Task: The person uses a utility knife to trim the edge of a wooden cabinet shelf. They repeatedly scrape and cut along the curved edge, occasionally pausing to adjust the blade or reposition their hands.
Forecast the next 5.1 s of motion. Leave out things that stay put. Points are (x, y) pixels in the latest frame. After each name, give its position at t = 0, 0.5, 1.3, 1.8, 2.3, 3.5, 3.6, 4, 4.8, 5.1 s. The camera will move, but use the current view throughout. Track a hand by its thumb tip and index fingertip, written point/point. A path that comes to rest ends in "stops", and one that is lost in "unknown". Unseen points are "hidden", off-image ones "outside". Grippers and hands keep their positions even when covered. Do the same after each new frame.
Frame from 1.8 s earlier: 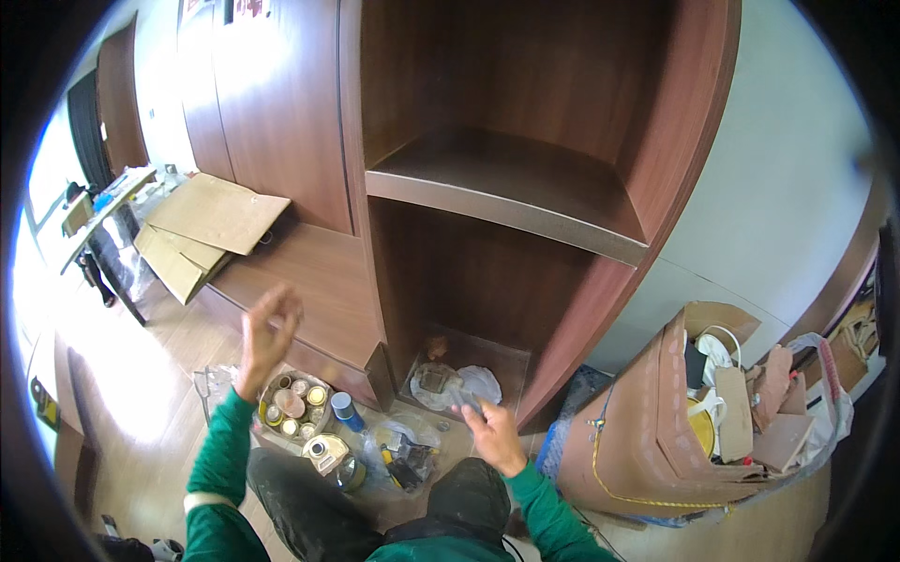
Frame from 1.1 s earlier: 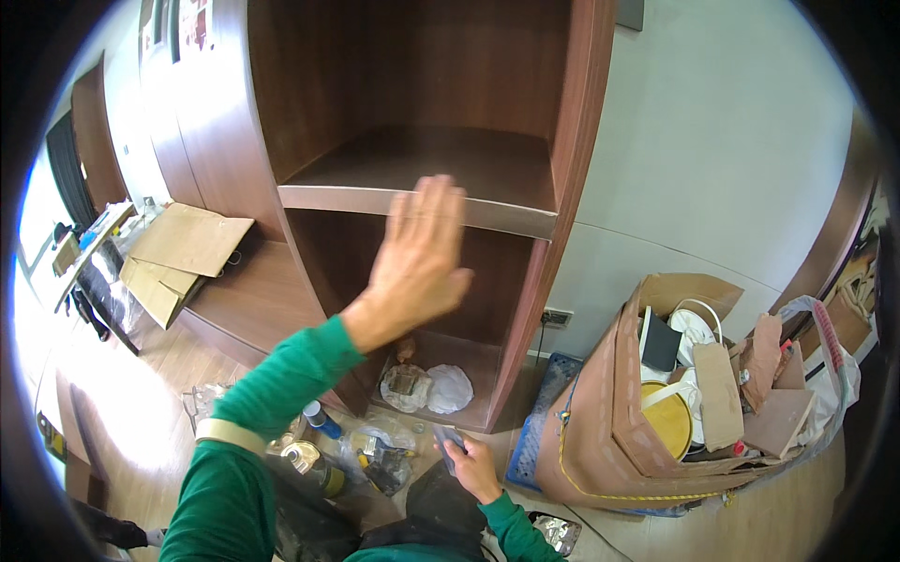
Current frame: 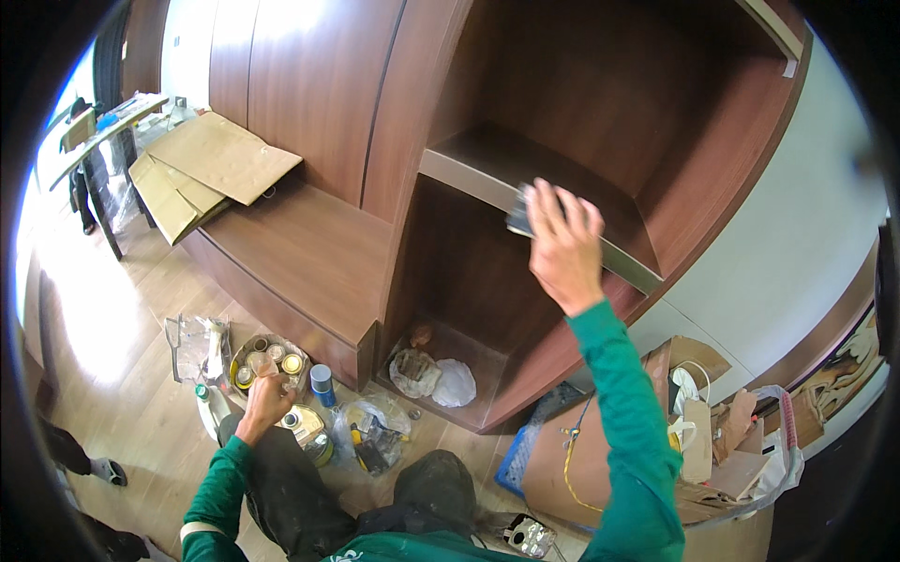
dark sandpaper block: (532, 214) (543, 216) (487, 185) (512, 203) (529, 207) (381, 317) (392, 320) (359, 319) (518, 333) (538, 355)
left hand: (295, 392)/(287, 385) (289, 407)/(277, 402) (291, 408)/(286, 399) (293, 410)/(286, 401) (293, 407)/(285, 401) (388, 318)/(392, 293) (405, 326)/(400, 291) (377, 335)/(368, 308) (486, 261)/(469, 184) (516, 294)/(531, 225)
right hand: (542, 230)/(535, 188) (546, 232)/(543, 190) (486, 203)/(481, 161) (521, 229)/(524, 186) (532, 231)/(542, 187) (566, 274)/(620, 239) (526, 257)/(581, 213) (433, 274)/(459, 229) (544, 328)/(520, 301) (555, 355)/(544, 327)

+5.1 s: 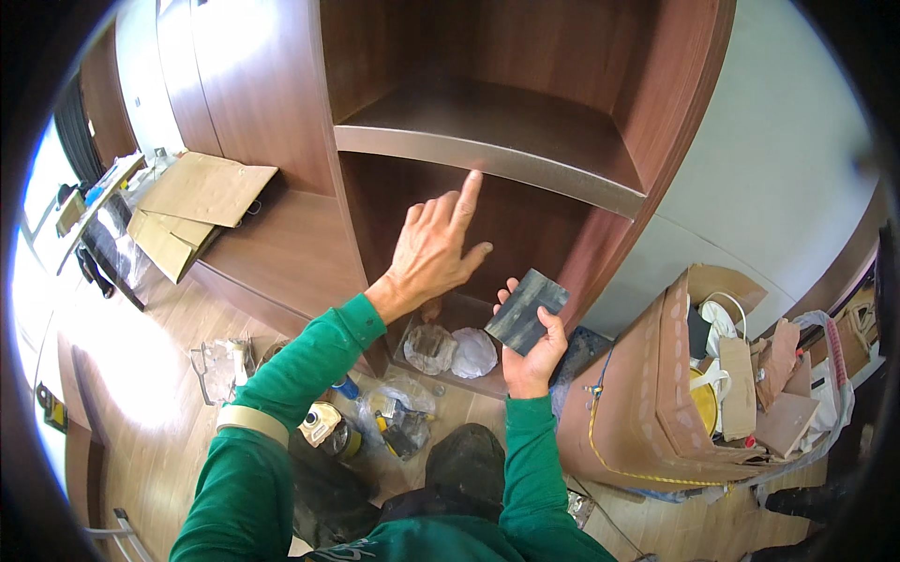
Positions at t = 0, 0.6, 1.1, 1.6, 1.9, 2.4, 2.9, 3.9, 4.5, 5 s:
dark sandpaper block: (526, 312) (515, 302) (317, 363) (262, 357) (274, 360) (275, 355) (298, 360) hidden hidden (211, 479)
yellow and black utility knife: (385, 430) (385, 430) (385, 430) (385, 430) (386, 428) (386, 419) (439, 423) (381, 333) (429, 307) (400, 211)
left hand: (482, 249)/(469, 168) (408, 246)/(370, 192) (315, 341)/(323, 338) (258, 326)/(261, 324) (273, 329)/(271, 327) (278, 330)/(273, 327) (301, 366)/(299, 354) (291, 480)/(295, 483) (290, 472)/(294, 477) (193, 460)/(197, 460)
right hand: (544, 309)/(531, 279) (508, 302)/(516, 261) (398, 372)/(404, 354) (410, 416)/(413, 418) (390, 428)/(396, 429) (387, 415)/(401, 413) (450, 389)/(440, 388) (400, 314)/(387, 313) (455, 284)/(444, 283) (412, 212)/(447, 156)

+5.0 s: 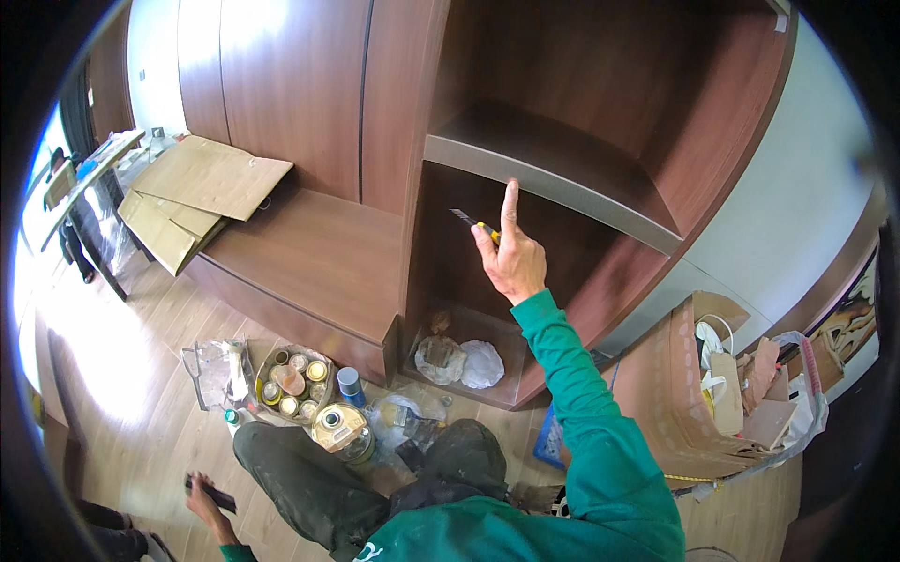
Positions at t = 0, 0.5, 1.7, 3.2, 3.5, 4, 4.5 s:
dark sandpaper block: (212, 493) (303, 357) (271, 362) (280, 370) stops
yellow and black utility knife: (482, 229) (522, 257) (606, 271) (573, 257) (568, 252) (560, 249) (534, 237)
left hand: (193, 472)/(197, 472) (315, 338)/(303, 317) (285, 360)/(279, 353) (295, 367)/(290, 359) stops
right hand: (476, 229)/(519, 182) (516, 264)/(514, 248) (628, 246)/(624, 236) (593, 233)/(590, 220) (591, 232)/(589, 220) (585, 228)/(583, 216) (548, 213)/(545, 201)

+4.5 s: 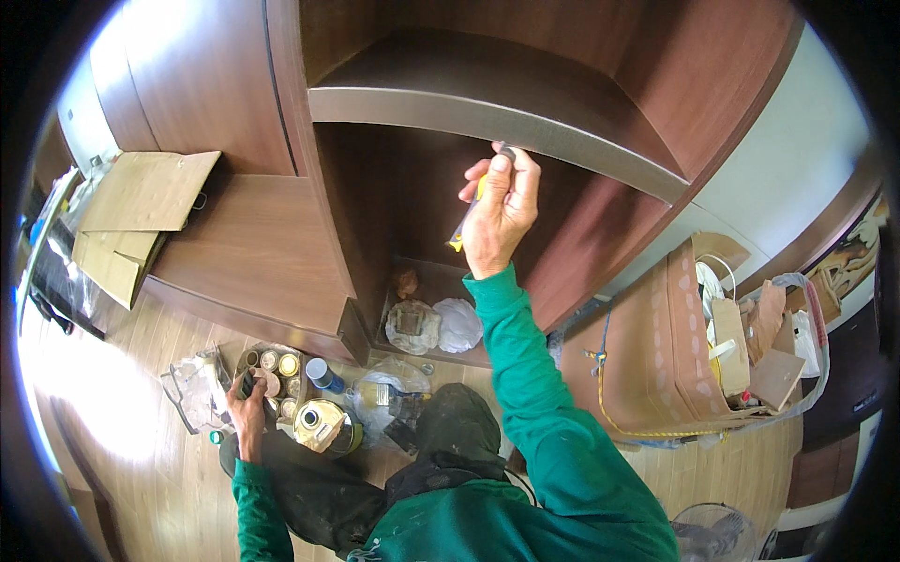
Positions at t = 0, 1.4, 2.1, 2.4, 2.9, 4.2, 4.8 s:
yellow and black utility knife: (478, 200) (446, 193) (398, 184) (401, 186) (404, 169) (385, 152) (374, 152)
right hand: (500, 158)/(494, 142) (477, 142)/(475, 125) (408, 140)/(407, 129) (411, 141)/(409, 128) (388, 142)/(389, 128) (366, 138)/(368, 127) (360, 134)/(361, 123)

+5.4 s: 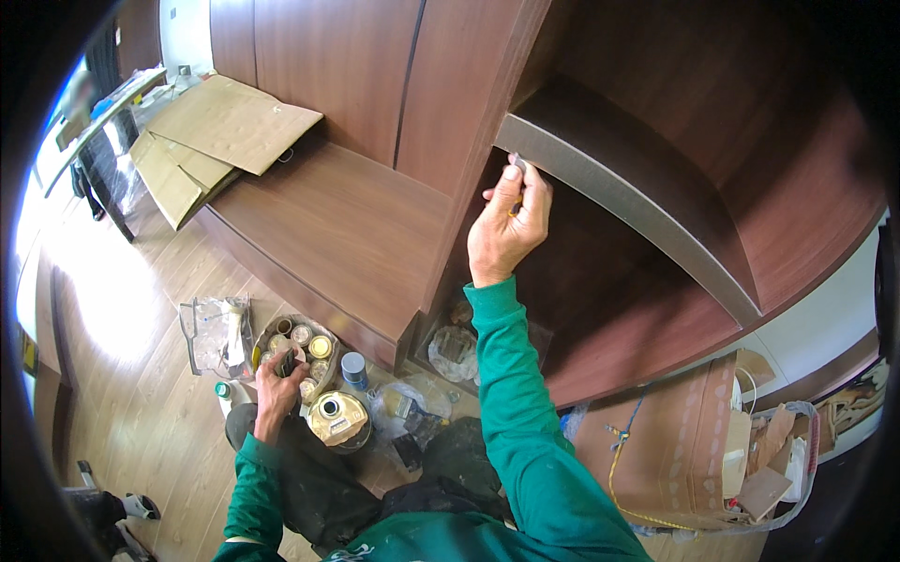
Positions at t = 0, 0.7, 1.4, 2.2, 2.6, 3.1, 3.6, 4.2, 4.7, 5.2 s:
dark sandpaper block: (287, 364) (289, 364) (537, 282) (595, 283) (589, 282) (587, 282) (585, 279) (581, 279) (577, 275) (566, 269)
yellow and black utility knife: (516, 201) (500, 176) (662, 312) (672, 326) (668, 322) (666, 313) (661, 309) (659, 311) (638, 295) (635, 288)
left hand: (305, 365)/(295, 352) (306, 366)/(297, 353) (535, 287)/(579, 213) (575, 275)/(653, 236) (565, 274)/(647, 234) (562, 273)/(649, 234) (559, 272)/(647, 233) (561, 269)/(640, 227) (553, 270)/(636, 225) (545, 264)/(621, 215)
right hand: (507, 167)/(510, 156) (496, 175)/(499, 161) (654, 305)/(701, 288) (706, 306)/(699, 290) (702, 302)/(697, 287) (696, 297)/(691, 280) (689, 292)/(685, 276) (692, 295)/(690, 279) (664, 272)/(662, 256) (659, 266)/(656, 250)

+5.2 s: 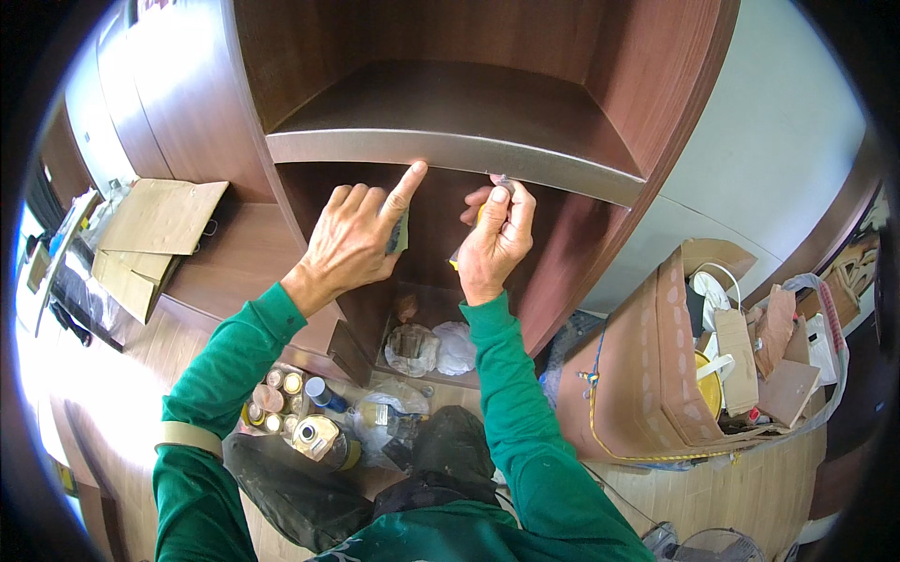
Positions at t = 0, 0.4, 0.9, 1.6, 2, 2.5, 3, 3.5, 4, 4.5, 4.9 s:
dark sandpaper block: (398, 233) (398, 234) (467, 244) (476, 246) (358, 326) (304, 411) (307, 432) (306, 433) (306, 439) stops
yellow and black utility knife: (478, 221) (455, 199) (548, 241) (580, 299) (561, 252) (556, 244) stops
left hand: (391, 237)/(418, 159) (389, 237)/(416, 158) (454, 247)/(499, 173) (467, 250)/(493, 176) (371, 335)/(365, 282) (322, 417)/(308, 388) (322, 436)/(307, 411) (320, 438)/(305, 412) (321, 447)/(304, 422) stops
right hand: (493, 187)/(488, 173) (461, 185)/(458, 170) (536, 229)/(582, 190) (603, 255)/(583, 247) (601, 214)/(590, 195) (598, 208)/(588, 194) (595, 207)/(588, 192) (591, 206)/(583, 192) (592, 206)/(585, 192) (585, 205)/(577, 190) (593, 208)/(585, 193)

